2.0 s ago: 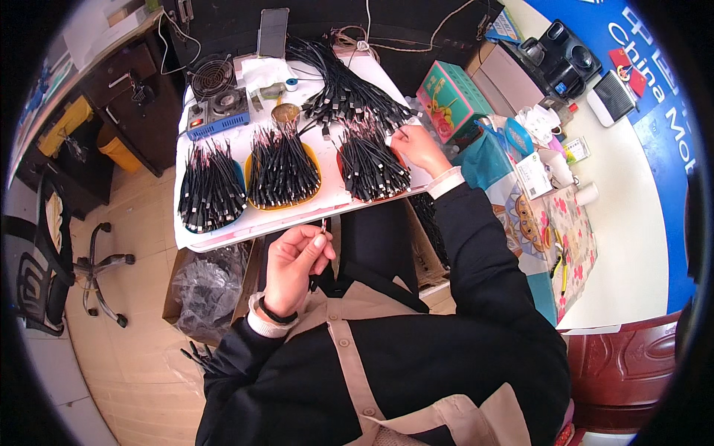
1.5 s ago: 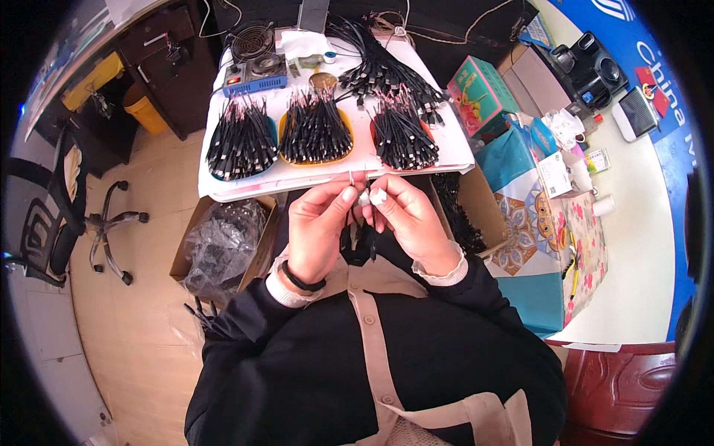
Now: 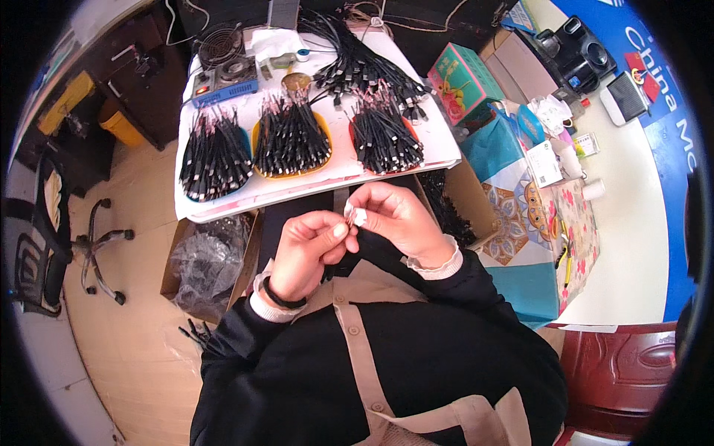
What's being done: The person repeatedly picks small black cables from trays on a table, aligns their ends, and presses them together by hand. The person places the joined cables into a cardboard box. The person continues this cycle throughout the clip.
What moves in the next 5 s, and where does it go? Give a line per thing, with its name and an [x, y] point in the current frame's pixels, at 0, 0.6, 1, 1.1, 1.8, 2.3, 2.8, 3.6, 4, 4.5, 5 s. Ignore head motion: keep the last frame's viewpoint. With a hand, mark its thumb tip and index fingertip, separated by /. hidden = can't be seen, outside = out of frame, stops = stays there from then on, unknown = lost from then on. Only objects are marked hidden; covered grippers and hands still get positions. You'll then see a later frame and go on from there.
bundle of black cables: [344, 236] [337, 216] [332, 218] [339, 223] [338, 233] [351, 249] [364, 235] [371, 233] [379, 241] [385, 248] [387, 248]
long black USB cable: hidden [391, 72] [406, 70] [424, 83] [349, 170] [380, 207] [374, 213] hidden hidden hidden hidden
left hand: [342, 225]/[353, 227] [334, 219]/[340, 224] [326, 204]/[337, 206] [339, 192]/[353, 194] [336, 209]/[348, 219] [347, 234]/[359, 249] [368, 222]/[382, 216] [367, 234]/[379, 241] [374, 241]/[385, 250] [384, 255]/[395, 254] [386, 257]/[396, 258]
right hand: [357, 211]/[350, 210] [403, 81]/[407, 80] [421, 79]/[425, 82] [440, 106]/[438, 111] [385, 184]/[377, 170] [402, 172]/[392, 165] [387, 215]/[394, 209] [395, 224]/[391, 222] [401, 229]/[393, 222] [402, 233]/[394, 228] [398, 236]/[386, 233]

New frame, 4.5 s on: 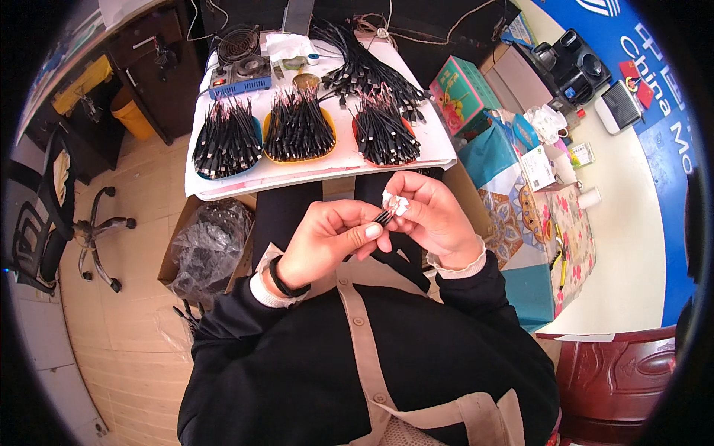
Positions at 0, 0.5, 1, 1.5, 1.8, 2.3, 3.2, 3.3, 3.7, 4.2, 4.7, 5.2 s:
bundle of black cables: [380, 220] [382, 222] [374, 215] [368, 212] [370, 213] [370, 214] [364, 216] [369, 222] [378, 219] [367, 218] [373, 224] [372, 227]
left hand: [380, 226]/[390, 227] [381, 230]/[391, 232] [373, 216]/[383, 220] [367, 213]/[378, 217] [367, 217]/[377, 224] [370, 220]/[378, 224] [363, 220]/[368, 230] [366, 227]/[371, 237] [360, 233]/[372, 222] [366, 223]/[370, 225] [364, 230]/[371, 223] [367, 235]/[369, 230]
right hand: [396, 204]/[389, 201] [393, 209]/[382, 210] [381, 202]/[377, 187] [382, 203]/[370, 191] [384, 203]/[371, 186] [377, 201]/[371, 190] [410, 202]/[404, 180] [397, 222]/[391, 198] [393, 225]/[397, 219] [394, 219]/[396, 204] [388, 222]/[385, 222] [386, 227]/[387, 220]

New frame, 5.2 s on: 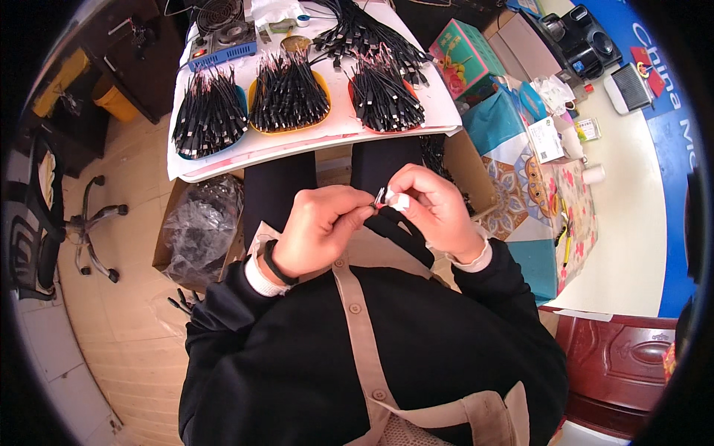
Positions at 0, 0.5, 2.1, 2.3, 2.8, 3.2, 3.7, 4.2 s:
bundle of black cables: [374, 204] [371, 218] [365, 219] [370, 227] [363, 200] [355, 126] [285, 65] [273, 77]
left hand: [369, 213]/[371, 207] [366, 221]/[373, 218] [365, 219]/[373, 217] [367, 224]/[381, 222] [358, 200]/[369, 198] [342, 117]/[346, 114] [294, 43]/[291, 42] [289, 50]/[286, 50]
right hand: [390, 204]/[391, 195] [407, 213]/[405, 205] [392, 220]/[390, 205] [388, 225]/[393, 214] [376, 202]/[377, 191] [387, 143]/[376, 138] [345, 196]/[338, 196] [340, 194]/[337, 195]

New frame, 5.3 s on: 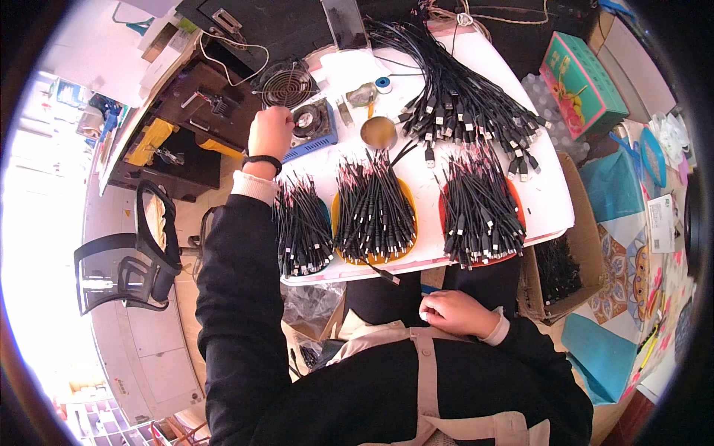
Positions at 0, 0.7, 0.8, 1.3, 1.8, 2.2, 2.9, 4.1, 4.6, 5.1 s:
bundle of black cables: [307, 206] [309, 199] [309, 200] [342, 309] [644, 325] [610, 206] hidden hidden hidden hidden
short black cable: hidden hidden hidden hidden hidden hidden [300, 210] [355, 297] [376, 349] [382, 366]
short black cable: hidden hidden hidden hidden hidden hidden hidden [409, 286] [389, 338] [388, 361]
left hand: [291, 124]/[289, 123] [291, 117]/[290, 119] [292, 117]/[290, 117] [347, 273]/[347, 257] [450, 322]/[461, 276] [338, 277]/[343, 269] [296, 185]/[289, 188] [342, 273]/[355, 269] [370, 331]/[380, 328] [377, 353]/[392, 358]
right hand: [425, 316]/[428, 313] [427, 312]/[430, 308] [429, 312]/[432, 308] [426, 340]/[431, 318] [654, 335]/[654, 313] [601, 223]/[596, 227] [577, 243]/[577, 230] [401, 270]/[407, 270] [417, 335]/[419, 326] [401, 363]/[399, 348]

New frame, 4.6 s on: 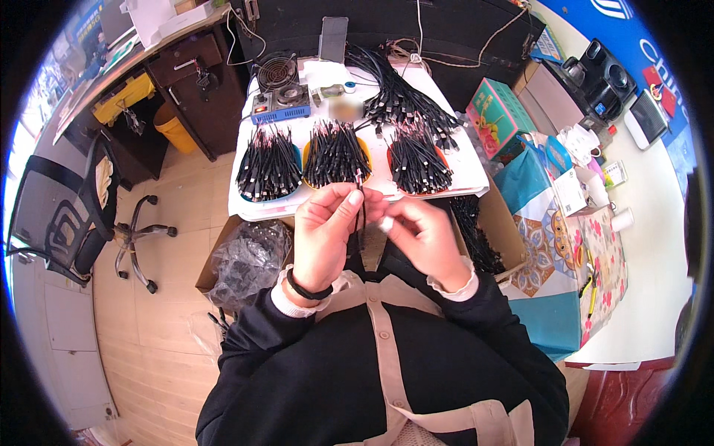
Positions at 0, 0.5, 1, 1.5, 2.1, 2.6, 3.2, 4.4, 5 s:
short black cable: [357, 217] [367, 223] [372, 228] [369, 232] [391, 246] [374, 219] [318, 192] [315, 185] [242, 163]
short black cable: [364, 217] [373, 215] [383, 226] [376, 229] [498, 156] hidden hidden hidden hidden
short black cable: hidden hidden hidden hidden hidden hidden [358, 163] [334, 214] [349, 195]
left hand: [354, 195]/[363, 190] [363, 207]/[376, 214] [371, 218]/[383, 221] [365, 216]/[381, 227] [388, 238]/[396, 245] [374, 197]/[383, 200] [314, 181]/[323, 180] [303, 173]/[311, 167] [243, 143]/[238, 144]
right hand: [384, 223]/[385, 217] [388, 204]/[383, 198] [392, 207]/[384, 198] [395, 209]/[386, 206] [536, 167]/[528, 165] [542, 180]/[540, 174] [359, 145]/[365, 146] [334, 186]/[339, 194] [354, 211]/[353, 219]

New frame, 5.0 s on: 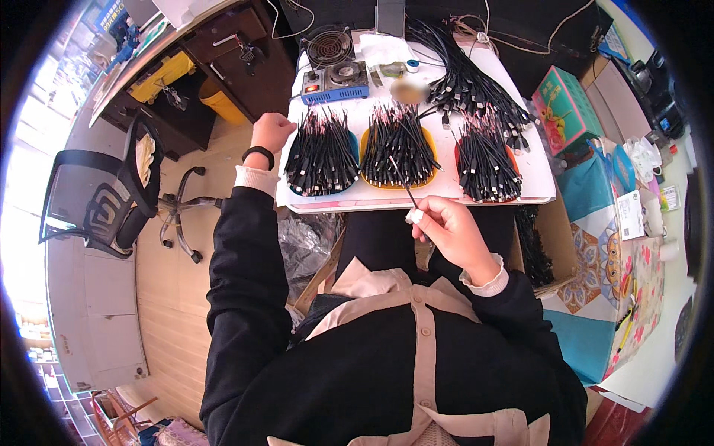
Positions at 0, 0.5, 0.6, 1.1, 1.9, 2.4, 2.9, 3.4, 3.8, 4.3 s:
short black cable: [411, 197] [410, 198] [407, 198] [404, 202] [401, 201] [400, 201] [430, 220] [438, 238] [442, 250] [440, 257]
short black cable: hidden [300, 126] [297, 124] [285, 115] [289, 143] [302, 204] [423, 238] [431, 255] [434, 261] [434, 265]
left hand: [293, 124]/[287, 125] [305, 107]/[300, 108] [300, 100]/[297, 101] [265, 90]/[267, 89] [287, 123]/[293, 125] [291, 150]/[302, 150] [416, 205]/[430, 209] [435, 228]/[439, 226] [440, 234]/[451, 239] [435, 246]/[436, 256]

